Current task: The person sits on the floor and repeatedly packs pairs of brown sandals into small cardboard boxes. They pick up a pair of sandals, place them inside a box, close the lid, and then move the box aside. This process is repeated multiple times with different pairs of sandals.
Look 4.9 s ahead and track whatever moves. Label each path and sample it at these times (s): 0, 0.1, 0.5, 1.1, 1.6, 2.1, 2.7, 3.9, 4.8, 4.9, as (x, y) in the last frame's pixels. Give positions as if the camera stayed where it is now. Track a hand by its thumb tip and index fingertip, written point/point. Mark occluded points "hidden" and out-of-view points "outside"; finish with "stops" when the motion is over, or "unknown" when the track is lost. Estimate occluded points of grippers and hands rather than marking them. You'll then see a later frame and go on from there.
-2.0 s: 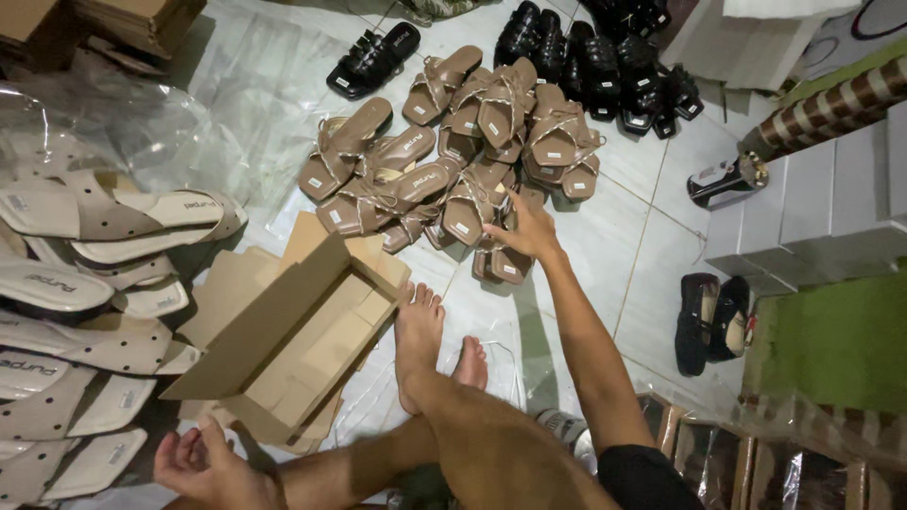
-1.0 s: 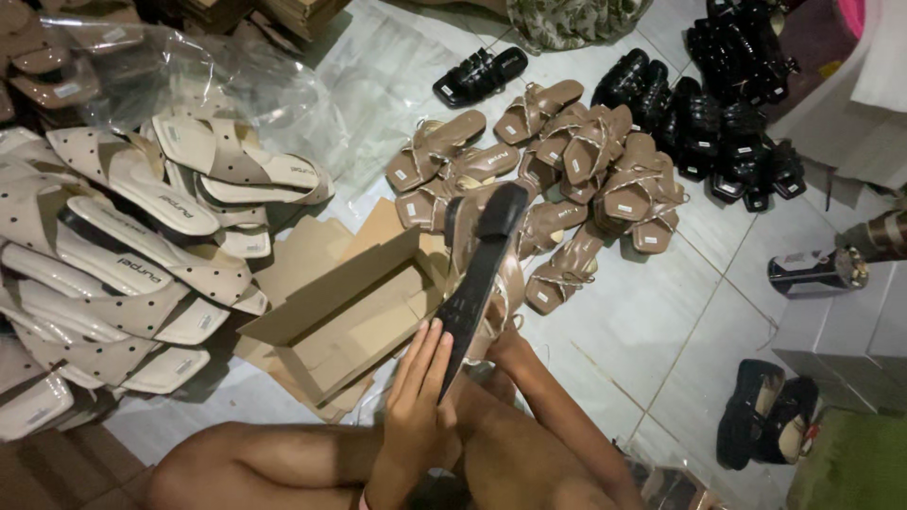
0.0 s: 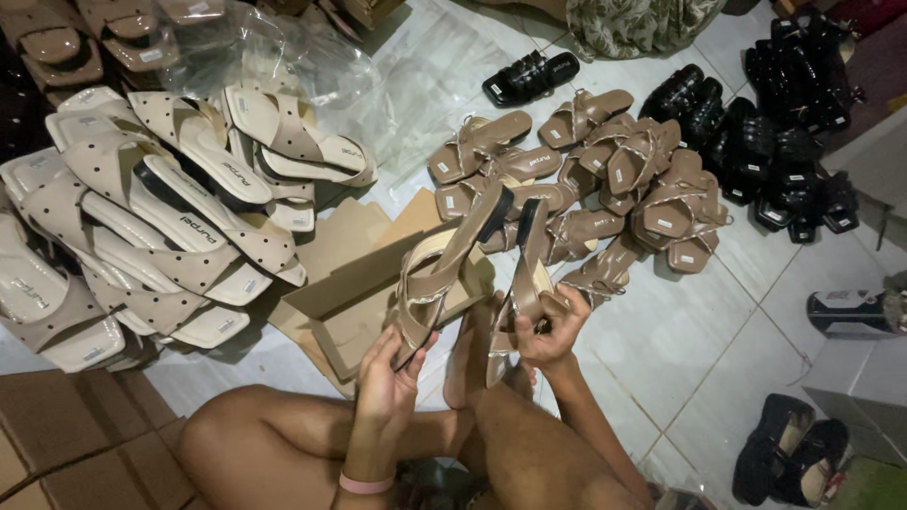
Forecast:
brown cross-strap sandal: (446, 269) (444, 268) (420, 296) (391, 300) (403, 303) (363, 296) stops
brown cross-strap sandal: (522, 290) (520, 292) (537, 289) (526, 291) (510, 323) (495, 353) (439, 289) (385, 306) (378, 313) (378, 313)
left hand: (396, 333)/(408, 313) (391, 333)/(400, 311) (373, 346)/(363, 322) (339, 341)/(335, 307) (371, 334)/(362, 292) (418, 346)/(420, 305) (392, 367)/(380, 314) (313, 353)/(293, 320) (318, 357)/(301, 309) (319, 354)/(298, 309)
right hand: (521, 322)/(564, 288) (526, 318)/(565, 290) (554, 307)/(589, 283) (551, 319)/(586, 282) (585, 303)/(556, 257) (534, 268)/(480, 270) (509, 264)/(473, 260) (468, 288)/(464, 250) (465, 316)/(450, 271) (460, 315)/(446, 269)

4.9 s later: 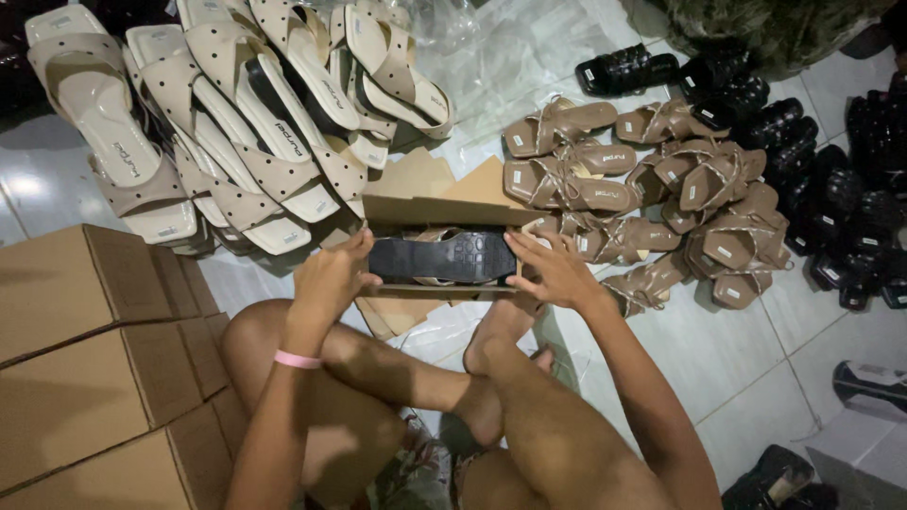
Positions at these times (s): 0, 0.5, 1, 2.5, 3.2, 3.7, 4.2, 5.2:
small cardboard shoe box: (442, 252) (442, 254) (441, 252) (444, 256) (443, 259) (415, 266) (336, 369) outside
left hand: (378, 282)/(371, 235) (391, 292)/(373, 229) (395, 285)/(372, 236) (411, 301)/(422, 287) (404, 306)/(420, 283) (409, 319)/(410, 293) (428, 408)/(335, 392) outside
right hand: (512, 285)/(511, 237) (506, 283)/(507, 236) (493, 274)/(498, 241) (480, 295)/(452, 270) (498, 294)/(468, 276) (478, 304)/(452, 285) (418, 411)/(408, 317) outside/(154, 490)

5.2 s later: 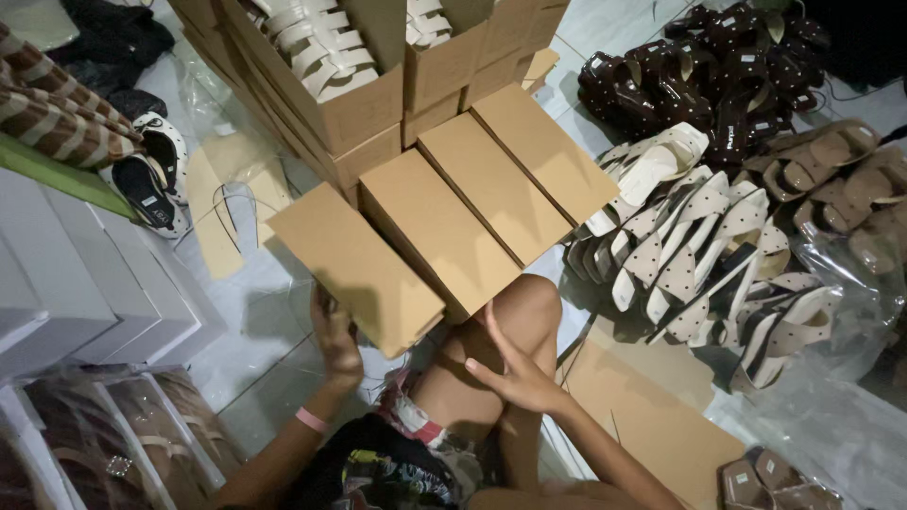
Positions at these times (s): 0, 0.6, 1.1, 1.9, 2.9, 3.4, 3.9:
small cardboard shoe box: (354, 269) (380, 275) hidden hidden hidden hidden hidden
small cardboard shoe box: (652, 432) (652, 432) (647, 439) (657, 470) (682, 460) (685, 468) (695, 477)
left hand: (338, 309)/(325, 283) (499, 360)/(498, 340) (613, 440)/(636, 444) (667, 473)/(711, 415) (703, 443)/(722, 443) (679, 439)/(719, 424) (694, 449)/(690, 436)
right hand: (471, 366)/(490, 308) (547, 365)/(550, 321) (635, 473)/(635, 465) outside outside outside outside

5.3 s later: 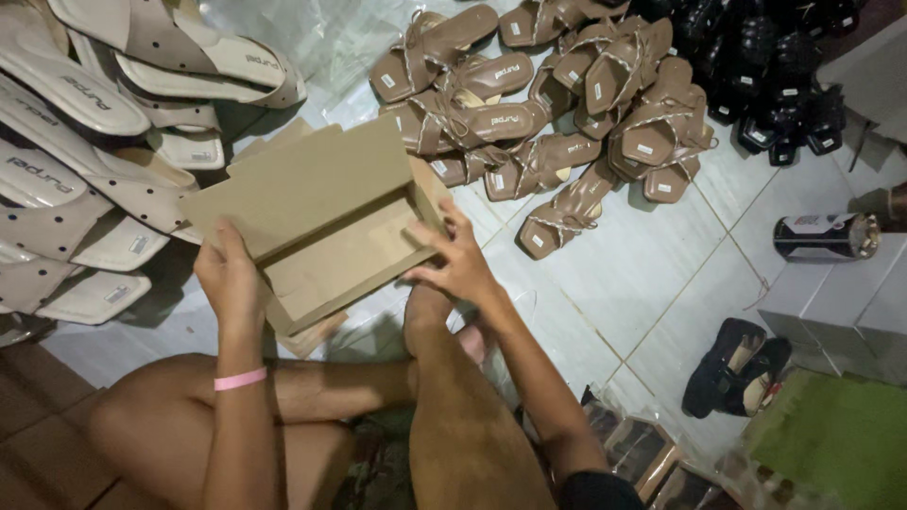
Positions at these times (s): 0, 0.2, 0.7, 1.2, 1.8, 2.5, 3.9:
small cardboard shoe box: (326, 234) (315, 249) stops
brown cross-strap sandal: (540, 166) (540, 166) (525, 192) (495, 230) (443, 265) (369, 246) (346, 259)
brown cross-strap sandal: hidden hidden hidden (504, 274) (479, 275) (497, 238) (457, 246)
left hand: (223, 226)/(242, 224) (236, 256)/(218, 247) (253, 315)/(235, 307) (439, 327)/(410, 271) (407, 352)/(400, 328) (289, 314)/(303, 287) (339, 308)/(303, 247)
right hand: (420, 266)/(421, 230) (495, 197)/(521, 174) (533, 213)/(549, 203) (508, 266)/(524, 269) (432, 298)/(463, 250) (502, 274)/(533, 249) (523, 227)/(489, 213)

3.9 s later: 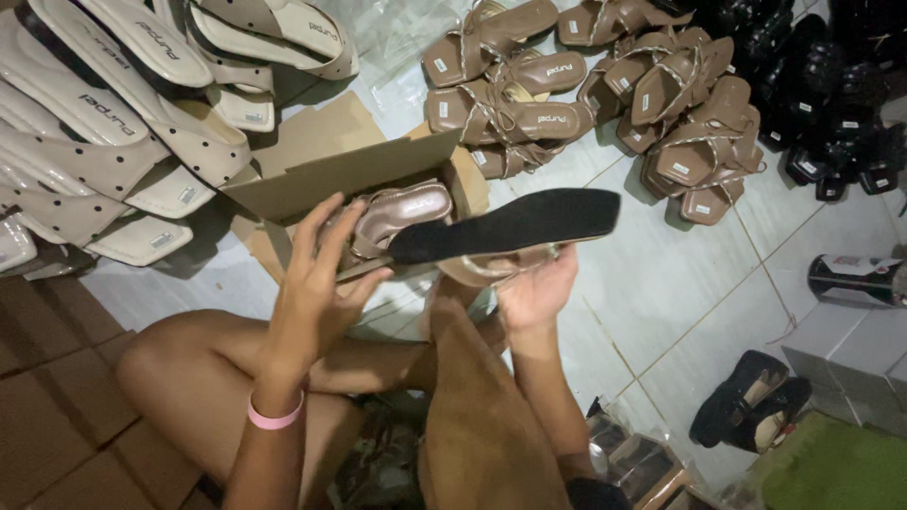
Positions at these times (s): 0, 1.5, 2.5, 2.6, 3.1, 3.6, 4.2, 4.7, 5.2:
small cardboard shoe box: (361, 210) (376, 191) (363, 224) (365, 226) (361, 235) (356, 233) (367, 229) (369, 219) (368, 221)
brown cross-strap sandal: (503, 234) (395, 206) (374, 215) stops
left hand: (381, 276)/(359, 209) (333, 241)/(334, 217) (307, 278)/(310, 244) (307, 280)/(308, 242) (308, 286)/(297, 233) (307, 280)/(287, 217) (314, 276)/(294, 218) (338, 285)/(291, 208) (346, 286)/(296, 213)
right hand: (571, 225)/(542, 205) (448, 217)/(452, 176) (471, 235)/(450, 194) (470, 236)/(448, 194) (467, 235)/(446, 193) (463, 235)/(441, 193) (464, 234)/(443, 188) (457, 244)/(448, 177) (455, 249)/(436, 209)

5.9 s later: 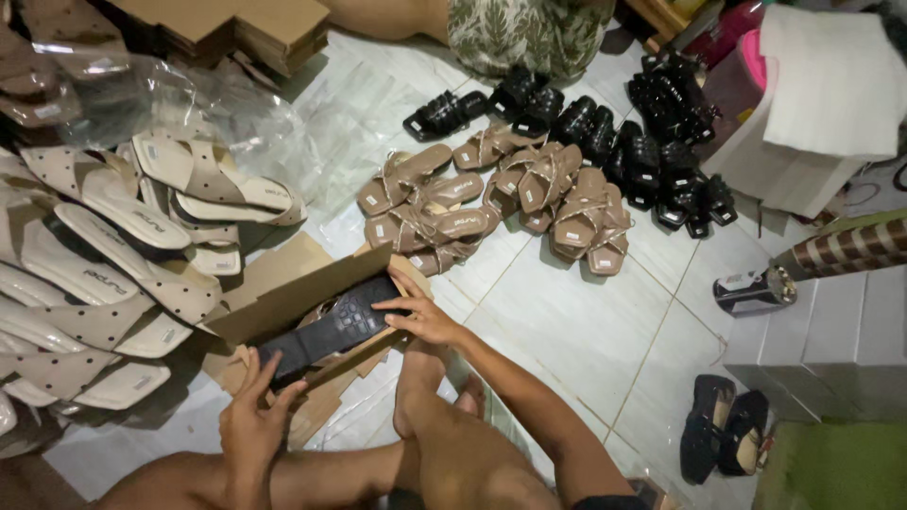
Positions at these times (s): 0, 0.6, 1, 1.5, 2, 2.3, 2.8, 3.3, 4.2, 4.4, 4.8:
small cardboard shoe box: (315, 326) (307, 331) (308, 334) (316, 336) (325, 331) (322, 330) (322, 332) (322, 332) (304, 357) (295, 385) (151, 478)
brown cross-strap sandal: (329, 331) (320, 344) (292, 361) (292, 361) hidden hidden hidden hidden hidden hidden hidden
left hand: (305, 384)/(276, 352) (295, 388)/(242, 360) (294, 391)/(231, 370) (292, 385)/(203, 381) (317, 402)/(318, 373) (323, 389)/(319, 370) (315, 391)/(319, 371) (306, 405)/(316, 370) (287, 425)/(293, 396) (300, 451)/(282, 435) (224, 470)/(135, 503)
right hand: (388, 320)/(377, 307) (363, 339)/(349, 302) (262, 325)/(228, 289) (295, 353)/(260, 336) (377, 361)/(341, 355) (389, 354)/(347, 351) (401, 343)/(357, 348) (397, 343)/(355, 346) (363, 369)/(331, 352) (344, 392)/(296, 338) (272, 482)/(244, 379)

